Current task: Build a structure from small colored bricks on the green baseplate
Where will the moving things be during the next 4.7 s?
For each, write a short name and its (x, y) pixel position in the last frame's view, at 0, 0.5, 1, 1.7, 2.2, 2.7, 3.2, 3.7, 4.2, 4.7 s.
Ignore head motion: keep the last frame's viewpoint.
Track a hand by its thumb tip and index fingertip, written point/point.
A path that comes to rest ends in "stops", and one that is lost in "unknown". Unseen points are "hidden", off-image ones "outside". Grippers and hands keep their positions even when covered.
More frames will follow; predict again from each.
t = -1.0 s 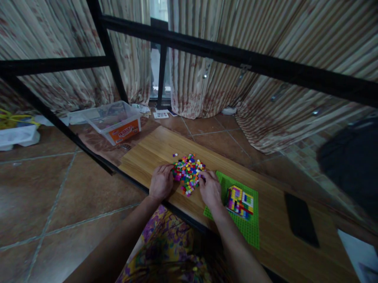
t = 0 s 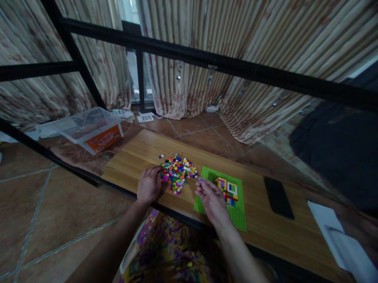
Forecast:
small light purple brick: (197, 180) (229, 192) (223, 185) (221, 186) (223, 185) (223, 185) hidden hidden hidden hidden
long white brick: (187, 169) (187, 169) (187, 169) (187, 169) (187, 169) (187, 169) (187, 169) (187, 169) (193, 175) (227, 192)
right hand: (202, 182)/(200, 181) (233, 193)/(233, 192) (228, 189)/(222, 185) (225, 188)/(220, 186) (229, 192)/(224, 187) (231, 198)/(222, 188) (228, 194)/(219, 185) (191, 171)/(188, 168) (198, 177)/(192, 175) (233, 195)/(228, 194)

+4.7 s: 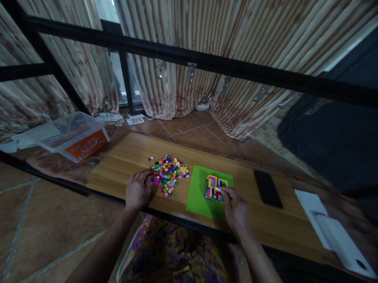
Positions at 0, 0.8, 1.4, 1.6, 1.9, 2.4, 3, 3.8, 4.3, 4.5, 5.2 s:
small orange brick: hidden hidden hidden hidden hidden hidden (175, 181) (212, 182) (220, 176) stops
right hand: (223, 191)/(219, 191) (219, 187)/(217, 190) (218, 185)/(216, 188) (217, 185)/(216, 189) (219, 185)/(217, 187) (220, 197)/(215, 195) (175, 182)/(174, 180) (212, 185)/(211, 179) (222, 178)/(217, 175) (221, 179)/(215, 176) (220, 177)/(217, 178)

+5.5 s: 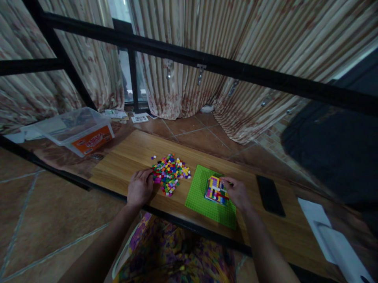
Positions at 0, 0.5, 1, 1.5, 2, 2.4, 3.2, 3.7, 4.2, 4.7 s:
small red brick: hidden hidden hidden hidden hidden hidden hidden (168, 177) (172, 186) (174, 194)
left hand: (153, 175)/(155, 172) (153, 175)/(155, 172) (152, 176)/(155, 172) (152, 176)/(156, 173) (149, 178)/(155, 173) (152, 177)/(156, 174) (152, 177)/(156, 174) (153, 177)/(155, 173) (172, 191)/(174, 183) (179, 199)/(179, 194)
right hand: (222, 180)/(219, 181) (222, 180)/(218, 181) (238, 186)/(235, 183) (181, 203)/(177, 201) (167, 203)/(159, 202) (174, 192)/(168, 192) (176, 179)/(172, 178) (170, 179)/(168, 179) (176, 192)/(171, 190) (180, 197)/(177, 192)

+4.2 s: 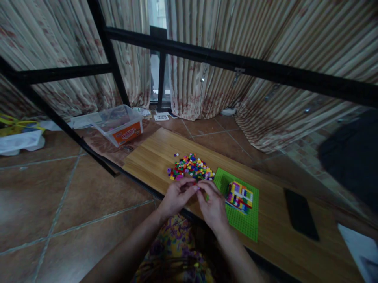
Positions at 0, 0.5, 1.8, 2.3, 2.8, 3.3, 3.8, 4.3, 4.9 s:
small pale brick: hidden (201, 189) (254, 196) (243, 187) (244, 187) (243, 187) hidden hidden hidden
small lilac brick: hidden (202, 190) (207, 229) (205, 227) (204, 228) (206, 228) (210, 224) (215, 214) (246, 205)
small red brick: (196, 183) (198, 191) (204, 224) (203, 222) (201, 223) (204, 223) (208, 219) (213, 211) (207, 213)
left hand: (196, 188)/(196, 181) (203, 196)/(203, 191) (208, 229)/(205, 228) (207, 227)/(203, 226) (206, 228)/(202, 227) (209, 228)/(205, 228) (210, 222)/(209, 220) (217, 215)/(216, 211) (212, 217)/(209, 216)
right hand: (199, 189)/(194, 187) (204, 195)/(201, 189) (255, 197)/(252, 195) (245, 187)/(241, 187) (246, 188)/(243, 186) (244, 186)/(245, 187) (250, 191)/(249, 191) (216, 216)/(215, 211) (247, 206)/(245, 202)

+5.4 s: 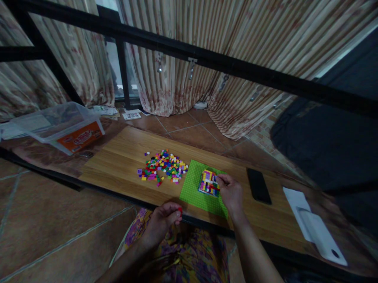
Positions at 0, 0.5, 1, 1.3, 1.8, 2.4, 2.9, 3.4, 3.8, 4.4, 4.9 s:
small red brick: (180, 210) (181, 210) (181, 210) (182, 207) (181, 208) (184, 208) (188, 204) (191, 205) (203, 202) (212, 179) (213, 178)
small red brick: (180, 213) (181, 213) (181, 213) (182, 211) (181, 212) (184, 211) (187, 209) (190, 210) (195, 211) hidden hidden
left hand: (184, 213)/(182, 212) (184, 212)/(182, 212) (185, 213)/(181, 212) (185, 211)/(182, 209) (184, 211)/(182, 209) (188, 210)/(185, 210) (189, 207)/(189, 203) (194, 210)/(193, 205) (197, 209)/(196, 207) (178, 193)/(181, 193) (178, 193)/(181, 194)
right hand: (218, 177)/(216, 177) (214, 175)/(213, 176) (214, 176)/(212, 177) (216, 177)/(212, 177) (216, 174)/(216, 174) (214, 174)/(214, 176) (205, 197)/(201, 193) (193, 211)/(188, 204) (206, 202)/(202, 198) (214, 178)/(212, 176) (213, 176)/(211, 177)

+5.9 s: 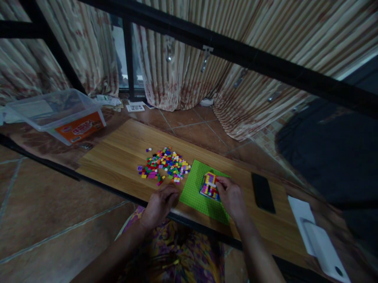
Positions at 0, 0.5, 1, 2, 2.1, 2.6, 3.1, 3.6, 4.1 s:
small red brick: hidden hidden hidden hidden hidden (179, 191) (182, 195) (218, 184) (218, 181)
right hand: (218, 182)/(214, 180) (218, 182)/(214, 183) (221, 180)/(218, 180) (219, 179)/(219, 181) (222, 180)/(220, 182) (182, 199)/(178, 193) (187, 198)/(182, 196) (221, 184)/(218, 183) (220, 183)/(218, 181)

